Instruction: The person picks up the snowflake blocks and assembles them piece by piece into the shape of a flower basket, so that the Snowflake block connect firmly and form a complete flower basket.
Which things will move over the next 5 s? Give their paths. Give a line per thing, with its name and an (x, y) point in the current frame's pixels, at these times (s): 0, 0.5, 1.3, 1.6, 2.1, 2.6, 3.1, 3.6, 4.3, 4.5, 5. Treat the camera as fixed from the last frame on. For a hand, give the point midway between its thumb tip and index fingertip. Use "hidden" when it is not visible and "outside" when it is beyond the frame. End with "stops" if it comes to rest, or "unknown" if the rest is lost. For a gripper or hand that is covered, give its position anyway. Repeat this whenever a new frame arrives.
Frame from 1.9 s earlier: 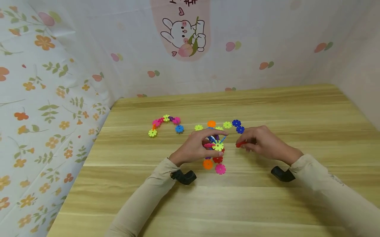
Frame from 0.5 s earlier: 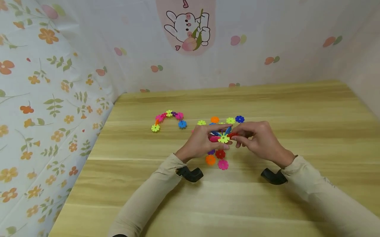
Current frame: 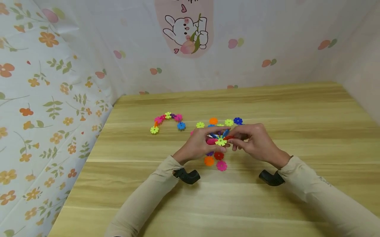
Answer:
red snowflake block: (229, 138) (225, 138) (223, 138) (223, 137) (222, 132) (225, 134) stops
light blue snowflake block: hidden hidden (252, 129) (252, 129) (252, 133) (238, 136) (231, 138) stops
right hand: (231, 141) (232, 137) (252, 131) (252, 130) (254, 134) (242, 136) (234, 139) stops

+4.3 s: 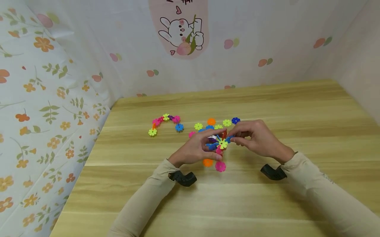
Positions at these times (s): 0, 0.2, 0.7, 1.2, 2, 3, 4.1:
multicolored snowflake block assembly: (221, 144) (222, 145) (221, 142) (217, 143) (215, 143) stops
light blue snowflake block: (229, 140) (229, 140) (228, 138) (223, 138) (220, 137) (218, 131) hidden
dark blue snowflake block: hidden hidden hidden (240, 127) (241, 130) (227, 137) (221, 135)
right hand: (233, 140) (233, 139) (232, 138) (240, 128) (243, 131) (230, 138) (225, 139)

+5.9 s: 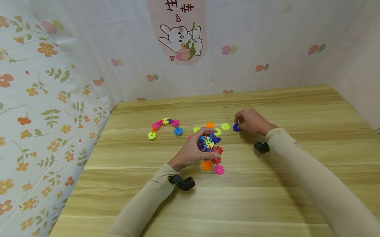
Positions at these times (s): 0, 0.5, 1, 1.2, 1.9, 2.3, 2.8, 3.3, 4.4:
dark blue snowflake block: (236, 128) (233, 131) (223, 138) (219, 139) (218, 138) (218, 136) (218, 139) hidden hidden
left hand: (220, 143) (219, 140) (220, 137) (220, 137) (223, 137) (221, 137) (217, 136) (211, 140) (213, 135)
right hand: (239, 126) (238, 132) (229, 139) (225, 141) (222, 143) (222, 141) (222, 140) (231, 128) (229, 127)

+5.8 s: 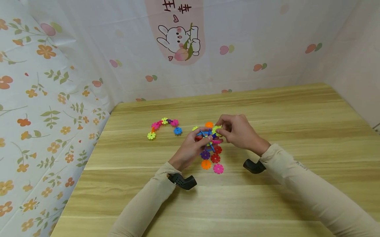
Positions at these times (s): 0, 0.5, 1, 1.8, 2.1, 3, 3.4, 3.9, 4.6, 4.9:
multicolored snowflake block assembly: (209, 141) (208, 140) (201, 137) (200, 138) (202, 138) (203, 138) (204, 139) (206, 139) (197, 136) (199, 136)
neon yellow snowflake block: (217, 131) (215, 131) (206, 127) (200, 125) (201, 126) (202, 125) (204, 126) (206, 127) (195, 125) (198, 124)
red snowflake block: (217, 149) (217, 149) (217, 149) (219, 147) (219, 147) (216, 129) (214, 132) (214, 133) (204, 128) (207, 128)
left hand: (214, 133) (212, 133) (204, 130) (200, 131) (201, 132) (205, 131) (206, 131) (211, 133) (198, 127) (202, 128)
right hand: (219, 131) (217, 132) (219, 145) (221, 147) (221, 150) (219, 128) (217, 130) (216, 133) (218, 156) (216, 157)

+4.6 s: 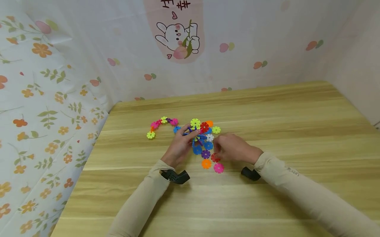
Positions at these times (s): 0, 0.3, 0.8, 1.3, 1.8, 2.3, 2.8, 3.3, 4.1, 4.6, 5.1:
multicolored snowflake block assembly: (197, 135) (199, 135) (200, 135) (201, 135) (205, 136) (205, 137) (207, 136) (205, 136) (199, 135) stops
neon yellow snowflake block: (195, 124) (198, 123) (199, 123) (195, 124) (200, 124) (201, 124) (202, 124) (198, 124) (187, 129) (187, 132) (189, 132)
red snowflake block: (204, 127) (207, 127) (208, 125) (206, 123) (210, 125) (211, 125) (212, 126) (208, 124) (195, 124) stops
red snowflake block: (216, 158) (216, 155) (223, 149) (223, 130) (218, 132) (217, 135) (219, 135) (214, 130) (204, 124) stops
pink snowflake block: (218, 168) (218, 168) (218, 168) (218, 168) (218, 168) (218, 168) (218, 168) (218, 168) (220, 163) (220, 136) (216, 131)
left hand: (198, 126) (202, 127) (206, 128) (207, 127) (212, 128) (212, 127) (215, 128) (210, 128) (205, 131) (207, 132) (209, 132)
right hand: (219, 155) (216, 156) (225, 151) (224, 129) (220, 131) (221, 133) (221, 131) (221, 131) (222, 164) (223, 137) (220, 129)

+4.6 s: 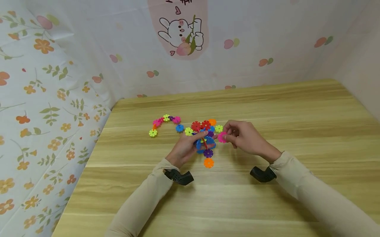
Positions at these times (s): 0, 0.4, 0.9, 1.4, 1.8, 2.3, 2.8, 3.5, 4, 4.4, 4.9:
multicolored snowflake block assembly: (201, 137) (204, 136) (206, 137) (206, 137) (205, 136) (203, 135) (203, 134) (202, 133) (204, 131) (206, 131) (208, 130)
pink snowflake block: (223, 137) (219, 131) (219, 132) (219, 134) (218, 134) (213, 128) (212, 126) (208, 123) (211, 122) stops
left hand: (210, 132) (212, 132) (215, 131) (215, 132) (215, 132) (207, 132) (209, 130) (210, 130) (213, 128) (214, 128) (214, 125)
right hand: (227, 138) (223, 129) (222, 131) (222, 132) (222, 130) (226, 117) (221, 131) (226, 127) (222, 126) (223, 128) (224, 125)

